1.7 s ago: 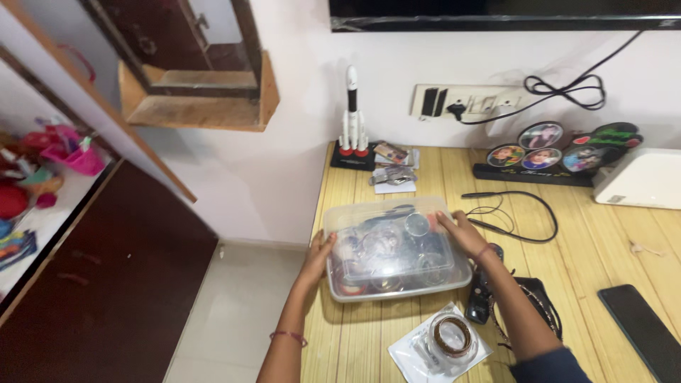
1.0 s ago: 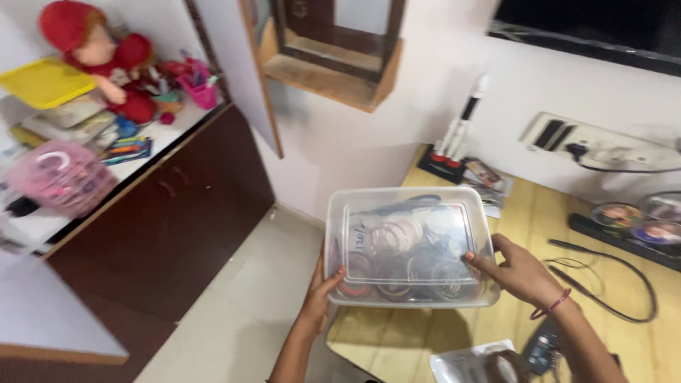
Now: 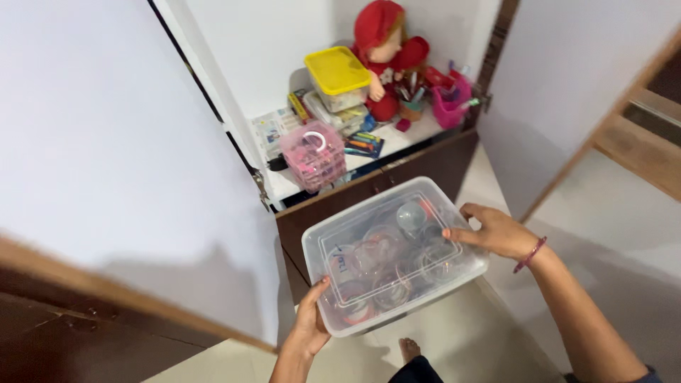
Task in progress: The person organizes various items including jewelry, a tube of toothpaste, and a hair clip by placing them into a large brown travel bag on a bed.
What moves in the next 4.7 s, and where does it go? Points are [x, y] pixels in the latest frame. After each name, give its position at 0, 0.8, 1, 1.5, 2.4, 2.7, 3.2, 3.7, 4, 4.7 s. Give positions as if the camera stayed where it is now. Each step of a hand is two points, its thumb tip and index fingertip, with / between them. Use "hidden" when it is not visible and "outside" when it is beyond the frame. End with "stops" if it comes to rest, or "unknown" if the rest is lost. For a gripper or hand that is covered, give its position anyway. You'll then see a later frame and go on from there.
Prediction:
large clear bangle box: [392, 255] outside outside outside [168, 74] [163, 51] stops
yellow-lidded container: [338, 73] [338, 73] [338, 73] [338, 73] [338, 73] [338, 73] [271, 113] [212, 100] [195, 83] [162, 48]
small clear box with white label: [336, 114] [336, 114] [336, 114] [336, 114] [336, 114] [336, 114] [336, 114] [336, 114] [336, 114] [257, 122]
left hand: [323, 278]/[338, 275] [180, 163]/[161, 187] [158, 139]/[168, 155] [168, 86]/[147, 123] [203, 144]/[190, 164] [230, 121]/[208, 125] [249, 117]/[244, 115] [199, 121]/[196, 123] [183, 111]/[175, 114] [245, 128]/[235, 134]
right hand: [444, 235]/[457, 225] [210, 146]/[245, 129] [188, 120]/[209, 107] [197, 84]/[201, 107] [218, 107]/[218, 99] [262, 87]/[264, 83] [282, 103]/[286, 111] [239, 111]/[243, 117] [226, 112]/[229, 113] [270, 123]/[277, 129]

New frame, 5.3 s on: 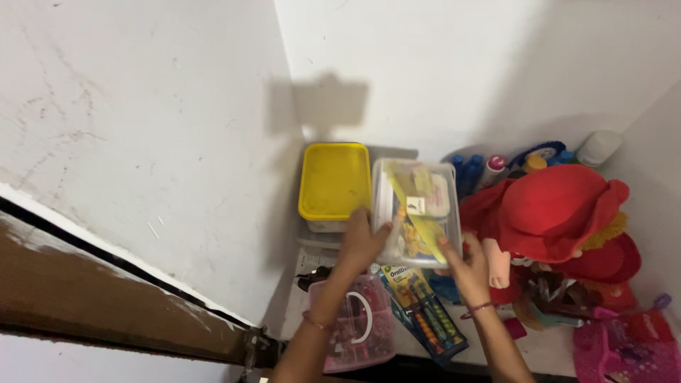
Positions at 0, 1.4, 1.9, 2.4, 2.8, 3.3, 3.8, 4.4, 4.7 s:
small clear box with white label: [416, 212] [280, 210] stops
pink tiered organizer with white handle: [352, 323] [336, 300] [336, 288] [318, 163] [322, 139] [267, 147] stops
red and yellow toothpaste carton: [377, 201] [377, 201] [377, 201] [377, 201] [377, 201] [377, 201] [373, 202] [371, 239] [343, 291]
left hand: [390, 226]/[374, 214] [320, 306]/[293, 290] [324, 315]/[292, 284] [326, 174]/[299, 144] [326, 152]/[288, 125] [307, 250]/[286, 234] [317, 276]/[314, 265] [359, 296]/[336, 261] [360, 288]/[342, 256]
right hand: [445, 241]/[447, 240] [369, 330]/[378, 264] [361, 334]/[380, 281] [355, 192]/[378, 145] [360, 171]/[380, 123] [378, 257]/[378, 234] [384, 230]/[381, 228] [390, 226]/[387, 220] [371, 277]/[361, 269]

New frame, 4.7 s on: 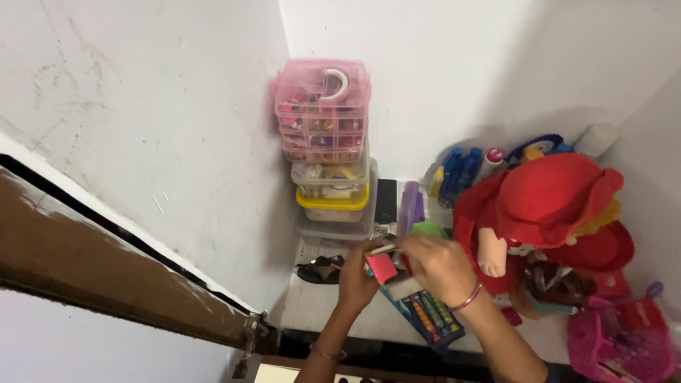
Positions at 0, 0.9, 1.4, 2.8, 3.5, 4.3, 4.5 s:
red and yellow toothpaste carton: [384, 263] [375, 262] [377, 264] [402, 224] [402, 216] [396, 203] [394, 191]
red toothpaste tube: hidden hidden [435, 261] [414, 230] [402, 245] [389, 260] [378, 280]
toothbrush packs: [426, 311] [426, 311] [426, 311] [426, 311] [426, 311] [426, 311] [427, 283]
left hand: [390, 268]/[372, 236] [372, 272]/[363, 252] [376, 270]/[361, 252] [398, 283]/[382, 253] [387, 251]/[384, 248] [406, 268]/[394, 248] [390, 277]/[387, 272]
right hand: [409, 251]/[400, 243] [402, 279]/[409, 266] [486, 264]/[484, 247] [401, 251]/[414, 254] [392, 253]/[393, 239] [406, 239]/[403, 226] [429, 279]/[438, 272]

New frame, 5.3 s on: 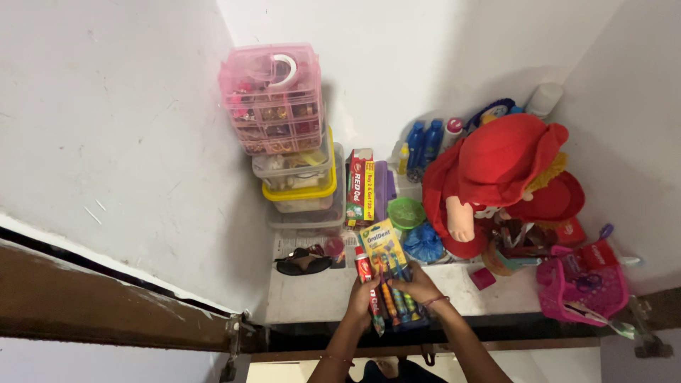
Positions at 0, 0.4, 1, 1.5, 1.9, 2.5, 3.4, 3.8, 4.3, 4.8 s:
red toothpaste tube: [369, 289] [362, 285] [337, 307] outside outside outside hidden hidden hidden hidden
toothbrush packs: [393, 276] [396, 221] [373, 207] [354, 210] [354, 210] hidden hidden hidden hidden hidden
left hand: [377, 279]/[379, 269] [371, 276]/[368, 273] [345, 295]/[343, 285] outside/[283, 372] outside outside unknown
right hand: [390, 283]/[395, 264] [389, 224]/[406, 210] [373, 203]/[390, 186] [282, 363]/[270, 341] outside outside unknown

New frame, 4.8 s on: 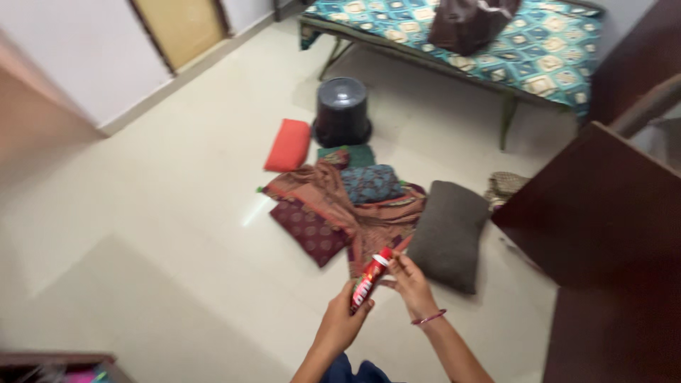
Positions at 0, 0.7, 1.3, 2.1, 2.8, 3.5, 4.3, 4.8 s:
red toothpaste tube: [369, 280] [405, 175] [432, 104] [469, 25] outside outside outside outside
brown leather travel bag: [471, 21] [471, 21] [471, 21] [471, 21] [471, 21] [471, 21] [458, 10] [452, 13]
left hand: [372, 302]/[363, 289] [392, 193]/[390, 173] [419, 115]/[422, 115] [461, 31]/[463, 34] outside outside outside [478, 3]/[475, 7]
right hand: [395, 261]/[385, 257] [411, 181]/[411, 174] [443, 94]/[440, 93] [482, 11]/[478, 16] [494, 6]/[490, 9] [462, 29]/[458, 33] [475, 17]/[476, 19] outside

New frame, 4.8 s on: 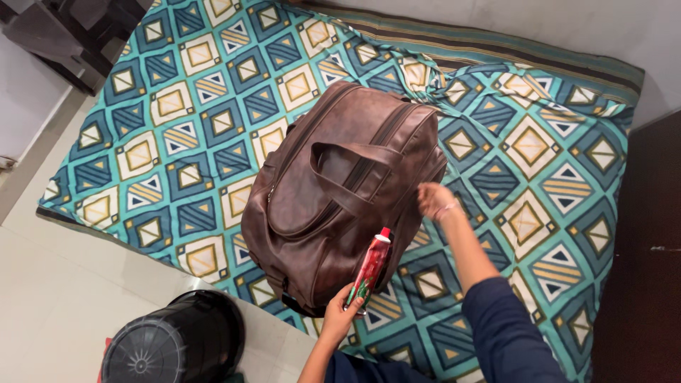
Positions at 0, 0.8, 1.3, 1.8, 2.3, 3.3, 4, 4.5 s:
red toothpaste tube: [369, 270] [391, 237] [413, 213] [406, 225] [412, 213] hidden hidden hidden
left hand: [362, 298]/[360, 282] [395, 268]/[368, 239] [397, 287]/[365, 260] [392, 290]/[363, 264] [388, 276]/[370, 249] [320, 372]/[298, 351] outside outside
right hand: [419, 179]/[418, 184] [385, 242]/[388, 237] [401, 227]/[416, 216] [391, 258]/[403, 235] [387, 250]/[391, 227] [324, 347]/[311, 341] outside outside

